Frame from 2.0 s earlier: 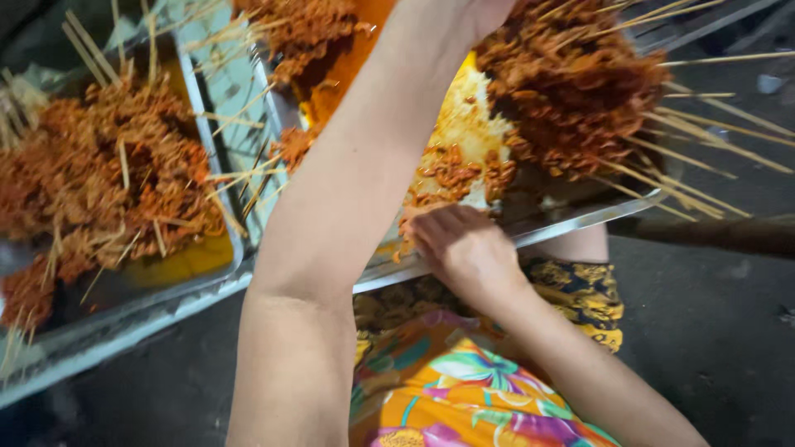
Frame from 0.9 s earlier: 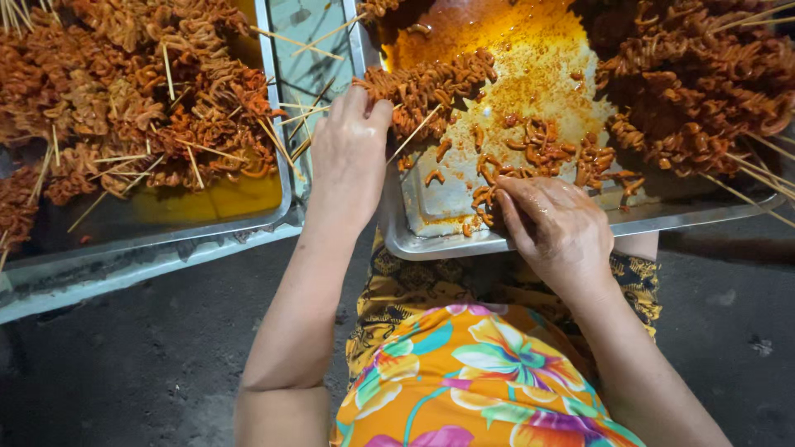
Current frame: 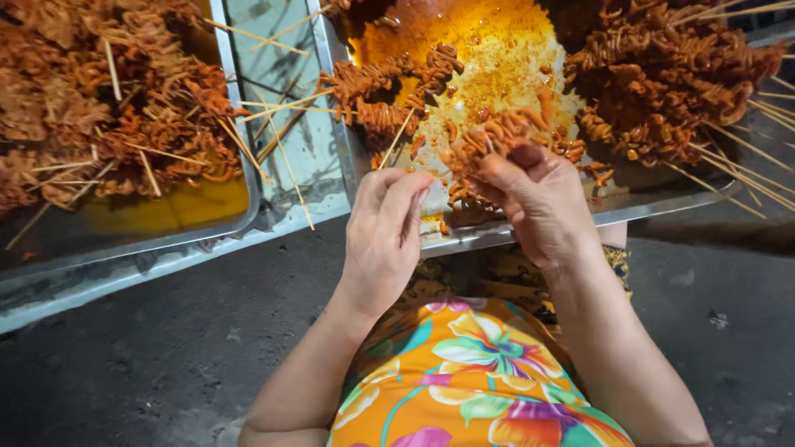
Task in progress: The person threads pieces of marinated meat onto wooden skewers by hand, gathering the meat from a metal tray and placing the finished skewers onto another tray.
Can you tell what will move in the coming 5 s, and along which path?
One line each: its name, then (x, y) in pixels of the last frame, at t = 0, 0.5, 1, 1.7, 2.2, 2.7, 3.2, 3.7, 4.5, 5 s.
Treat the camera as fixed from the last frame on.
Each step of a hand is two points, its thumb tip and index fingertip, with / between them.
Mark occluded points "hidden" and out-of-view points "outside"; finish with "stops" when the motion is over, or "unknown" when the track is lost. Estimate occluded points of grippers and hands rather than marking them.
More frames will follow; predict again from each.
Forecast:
wooden skewer of marinated meat: (487, 140) (488, 146) (485, 159) (480, 165) (450, 141) (449, 139) (451, 141) (452, 142) (455, 142) (473, 157)
strip of marinated meat: hidden hidden hidden hidden hidden hidden (539, 201) (552, 167) (557, 151) (566, 141)
left hand: (424, 193)/(424, 178) (444, 194)/(441, 182) (438, 203)/(440, 186) (441, 199)/(436, 190) (418, 188)/(412, 177) (415, 185)/(408, 173) (418, 185)/(410, 175) (417, 186)/(410, 177) (418, 187)/(412, 176) (425, 196)/(422, 185)
right hand: (495, 165)/(493, 139) (506, 157)/(501, 125) (548, 131)/(528, 128) (551, 128)/(523, 124) (569, 174)/(573, 148) (557, 177)/(542, 144) (539, 205)/(540, 179) (565, 166)/(572, 156) (569, 157)/(568, 136) (577, 144)/(590, 113)

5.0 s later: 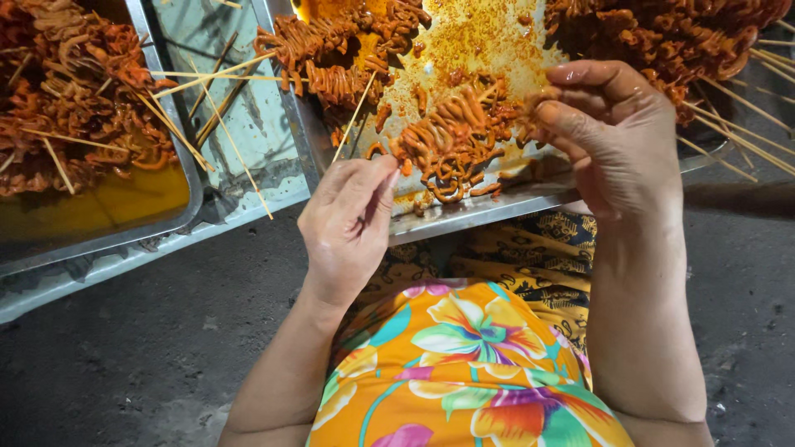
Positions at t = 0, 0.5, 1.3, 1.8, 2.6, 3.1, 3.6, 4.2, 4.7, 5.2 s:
wooden skewer of marinated meat: (443, 128) (451, 142) (457, 142) (452, 143) (445, 128) (455, 136) (457, 136) (452, 138) (448, 136) (430, 118)
strip of marinated meat: (542, 107) (536, 101) (521, 104) (513, 108) (508, 96) (510, 101) (506, 101) hidden hidden hidden
left hand: (394, 175)/(390, 162) (404, 182)/(402, 166) (405, 191)/(408, 168) (403, 185)/(404, 167) (401, 179)/(400, 163) (406, 178)/(405, 164) (404, 179)/(406, 165) (406, 176)/(402, 163) (402, 173)/(400, 163) (390, 166)/(381, 156)
right hand: (553, 109)/(566, 75) (555, 91)/(552, 71) (532, 107)/(533, 86) (539, 98)/(532, 73) (541, 94)/(530, 72) (538, 91)/(526, 70) (524, 94)/(512, 83) (531, 83)/(495, 75) (507, 103)/(494, 87) (619, 155)/(614, 127)

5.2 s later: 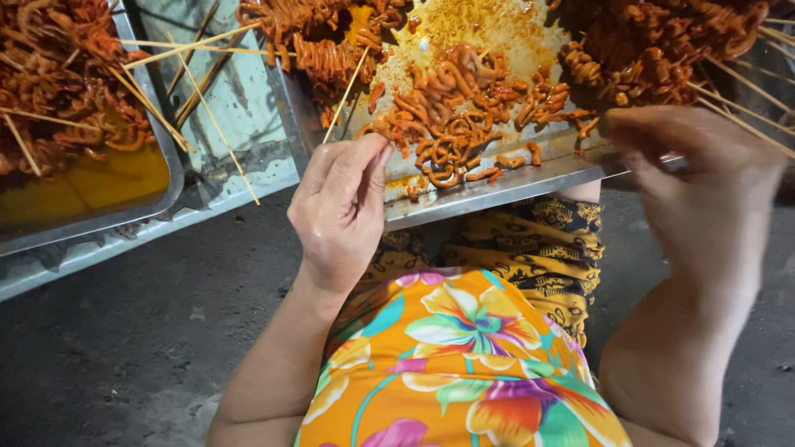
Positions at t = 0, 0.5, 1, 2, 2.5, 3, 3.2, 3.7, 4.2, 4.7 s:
wooden skewer of marinated meat: (430, 99) (432, 104) (434, 108) (450, 132) (446, 125) (445, 125) (445, 129) (444, 127) (439, 121) (455, 106)
left hand: (388, 151)/(378, 140) (388, 152)/(379, 143) (390, 155)/(385, 145) (399, 169)/(395, 154) (400, 168)/(394, 155) (399, 168)/(391, 156) (396, 170)/(390, 157) (397, 170)/(392, 155) (399, 161)/(390, 151) (400, 162)/(398, 147)
right hand: (628, 138)/(623, 107) (533, 120)/(526, 100) (488, 119)/(488, 108) (521, 71)/(518, 58) (518, 73)/(509, 60) (508, 82)/(510, 66) (500, 89)/(503, 73) (502, 81)/(500, 66) (475, 102)/(473, 56) (493, 76)/(492, 40)

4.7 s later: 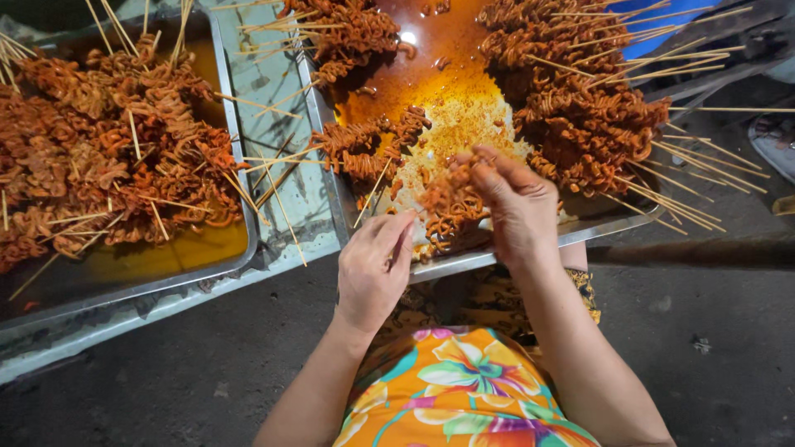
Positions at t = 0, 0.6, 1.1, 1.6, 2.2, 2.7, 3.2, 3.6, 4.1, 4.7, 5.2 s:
wooden skewer of marinated meat: (451, 190) (461, 177) (458, 180) (463, 181) (463, 181) (459, 186) (456, 190) (436, 176) (437, 179) (430, 170) (427, 171)
left hand: (411, 229)/(410, 217) (410, 226)/(408, 217) (409, 225)/(407, 217) (418, 229)/(418, 216) (426, 225)/(424, 215) (428, 227)/(427, 216) (428, 227)/(427, 216) (411, 221)/(409, 211) (411, 221)/(409, 213) (406, 218)/(402, 208) (407, 219)/(402, 207)
right hand: (478, 171)/(477, 148) (456, 198)/(458, 167) (482, 176)/(471, 145) (466, 189)/(469, 160) (458, 192)/(459, 166) (496, 160)/(483, 150) (503, 164)/(490, 154) (591, 200)/(591, 184) (540, 213)/(542, 194) (552, 197)/(542, 174) (450, 217)/(451, 203)

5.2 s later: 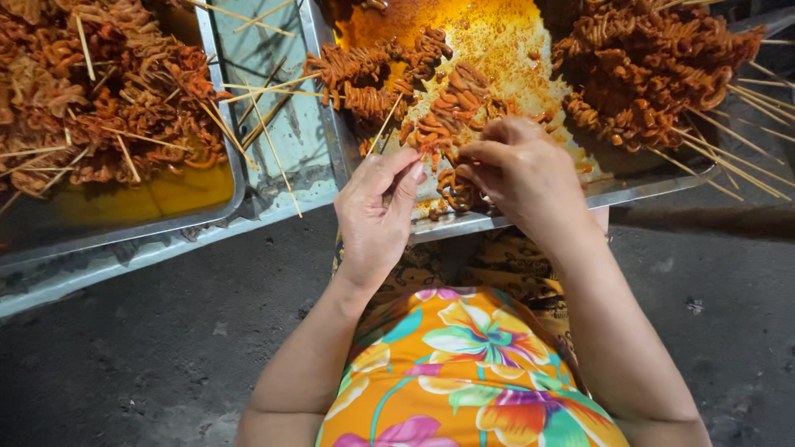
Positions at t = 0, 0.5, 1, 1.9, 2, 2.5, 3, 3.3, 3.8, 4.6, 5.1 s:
wooden skewer of marinated meat: (447, 112) (458, 112) (482, 128) (481, 134) (479, 131) (479, 133) (478, 133) (476, 134) (474, 134) (474, 120) (472, 124)
left hand: (419, 169)/(415, 155) (417, 161)/(415, 153) (436, 172)/(434, 159) (439, 181)/(439, 164) (439, 180)/(440, 164) (437, 178)/(436, 164) (437, 180)/(435, 167) (435, 181)/(434, 166) (435, 175)/(434, 166) (427, 169)/(424, 157) (429, 172)/(425, 157)
right hand: (467, 170)/(470, 153) (487, 147)/(487, 136) (540, 99)/(536, 82) (552, 93)/(543, 84) (550, 93)/(543, 83) (537, 103)/(533, 95) (548, 94)/(544, 84) (544, 101)/(543, 87) (533, 108)/(526, 98) (521, 145)/(527, 114) (494, 181)/(506, 167)

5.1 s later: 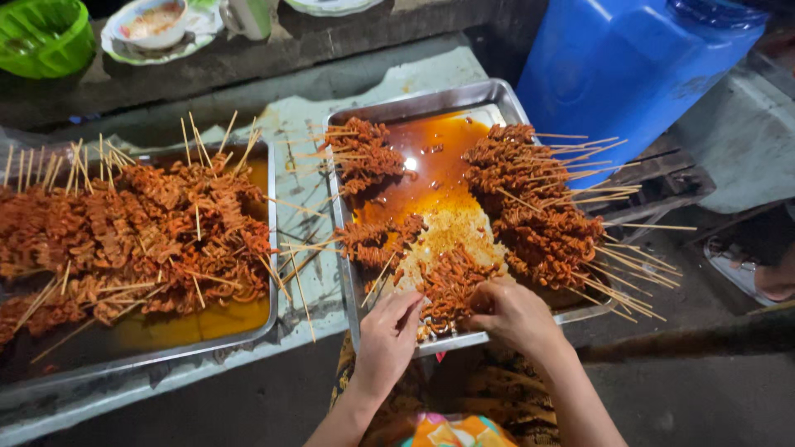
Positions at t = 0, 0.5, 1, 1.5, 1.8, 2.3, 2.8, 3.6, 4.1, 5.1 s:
right hand: (470, 315)/(477, 305) (483, 293)/(483, 289) (509, 257)/(501, 248) (500, 260)/(495, 250) (495, 260)/(493, 249) (488, 269)/(487, 254) (486, 271)/(480, 256) (461, 306)/(463, 294) (465, 295)/(465, 282) (471, 298)/(469, 282)

